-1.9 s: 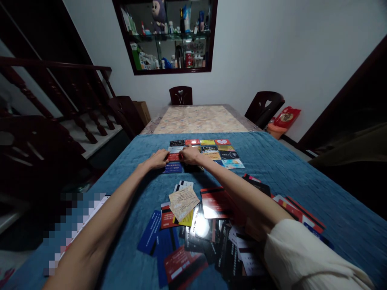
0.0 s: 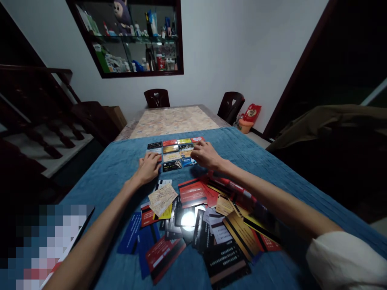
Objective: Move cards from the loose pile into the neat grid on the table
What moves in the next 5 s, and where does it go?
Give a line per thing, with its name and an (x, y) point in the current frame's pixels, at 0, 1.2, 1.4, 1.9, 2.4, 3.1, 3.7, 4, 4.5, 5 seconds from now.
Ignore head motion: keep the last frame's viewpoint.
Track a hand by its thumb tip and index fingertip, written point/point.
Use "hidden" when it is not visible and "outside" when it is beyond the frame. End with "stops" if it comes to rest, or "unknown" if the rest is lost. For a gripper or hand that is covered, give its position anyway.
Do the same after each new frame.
left hand: (160, 165)/(163, 158) (216, 180)/(219, 175) (215, 181)/(217, 175) (215, 182)/(215, 178) (217, 180)/(212, 182) (206, 172)/(210, 175) (206, 172)/(212, 171) (205, 172)/(211, 170) (205, 172)/(211, 170) (207, 175)/(212, 165)
right hand: (192, 156)/(192, 158) (223, 176)/(222, 174) (221, 179)/(219, 175) (221, 181)/(218, 177) (222, 180)/(219, 177) (226, 174)/(220, 172) (226, 175)/(218, 166) stops

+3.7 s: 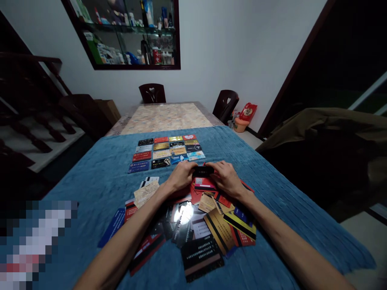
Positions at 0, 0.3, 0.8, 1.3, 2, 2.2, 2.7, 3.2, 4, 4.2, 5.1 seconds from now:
black card with small white lettering: (203, 171) (203, 171) (201, 171) (203, 170) (203, 167) (205, 159) (206, 138) (204, 133) stops
left hand: (192, 170)/(199, 170) (192, 170)/(198, 168) (192, 170)/(198, 169) (193, 174)/(199, 164) (197, 174)/(200, 162) (200, 167)/(201, 157) (202, 145)/(201, 140) (200, 138)/(199, 134) (199, 138)/(198, 137) stops
right hand: (212, 174)/(205, 165) (210, 176)/(204, 164) (210, 175)/(205, 164) (212, 174)/(206, 163) (211, 172)/(207, 161) (212, 164)/(208, 154) (212, 143)/(208, 136) (209, 136)/(205, 132) unknown

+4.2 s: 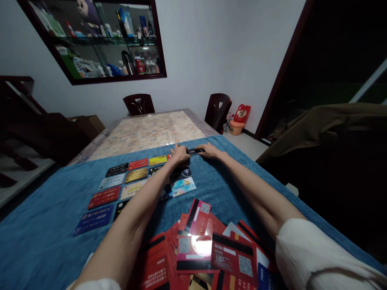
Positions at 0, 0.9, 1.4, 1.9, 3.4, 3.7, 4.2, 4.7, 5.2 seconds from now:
red card with gold emblem: (195, 253) (195, 253) (195, 253) (195, 253) (193, 275) (193, 272) (189, 255) (188, 246) (188, 242)
left hand: (188, 157)/(188, 156) (185, 161)/(188, 160) (186, 190)/(190, 184) (201, 241)/(198, 226) outside/(184, 274) outside (166, 266)/(166, 283) (165, 252)/(168, 263) (169, 248)/(174, 254)

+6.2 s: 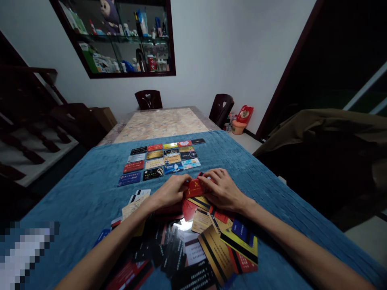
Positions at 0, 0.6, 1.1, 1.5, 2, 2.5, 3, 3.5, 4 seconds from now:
red card with gold emblem: (194, 188) (199, 183) (202, 180) (203, 168) (203, 151) (202, 145) stops
left hand: (184, 190)/(190, 188) (190, 193)/(193, 180) (191, 190)/(196, 176) (197, 176)/(198, 168) (197, 158)/(196, 153) (198, 151)/(197, 146) stops
right hand: (205, 190)/(197, 179) (208, 188)/(202, 173) (209, 186)/(203, 172) (211, 174)/(205, 162) (208, 155)/(205, 149) (206, 149)/(204, 144) stops

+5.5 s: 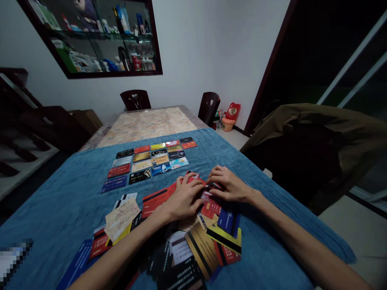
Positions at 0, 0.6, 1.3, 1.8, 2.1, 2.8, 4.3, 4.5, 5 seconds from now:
dark red VIP card: (209, 194) (208, 193) (206, 184) (205, 179) (207, 177) (202, 182) stops
left hand: (203, 201)/(209, 193) (203, 197)/(206, 195) (192, 185)/(201, 184) (190, 184)/(200, 183) (193, 185)/(200, 184) (196, 183)/(200, 183) (189, 179)/(193, 179) (189, 179)/(193, 179) (193, 187)/(197, 174)
right hand: (209, 191)/(207, 188) (212, 203)/(206, 191) (214, 184)/(214, 188) (216, 178)/(214, 179) (214, 174)/(212, 174) (202, 181)/(200, 181) (211, 181)/(204, 172) stops

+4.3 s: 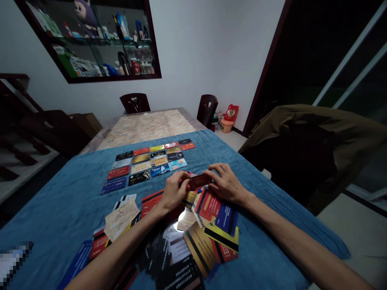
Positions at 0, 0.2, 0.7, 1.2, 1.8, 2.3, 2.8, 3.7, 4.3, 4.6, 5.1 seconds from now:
dark red VIP card: (200, 181) (199, 181) (200, 180) (201, 182) (196, 163) (192, 153) stops
left hand: (187, 180)/(191, 180) (187, 180)/(192, 180) (191, 188)/(195, 175) (192, 190)/(196, 176) (190, 171)/(190, 165) (189, 158)/(187, 155) (188, 156)/(186, 154) (188, 155)/(187, 155) (189, 156)/(189, 156) (198, 166)/(198, 163) (219, 208)/(213, 195)
right hand: (209, 182)/(202, 173) (210, 181)/(202, 172) (209, 183)/(202, 171) (209, 186)/(203, 173) (202, 168)/(197, 158) (198, 157)/(195, 150) (198, 155)/(194, 150) (196, 154)/(195, 152) (198, 155)/(195, 152) (202, 159)/(199, 157) (205, 174)/(202, 175)

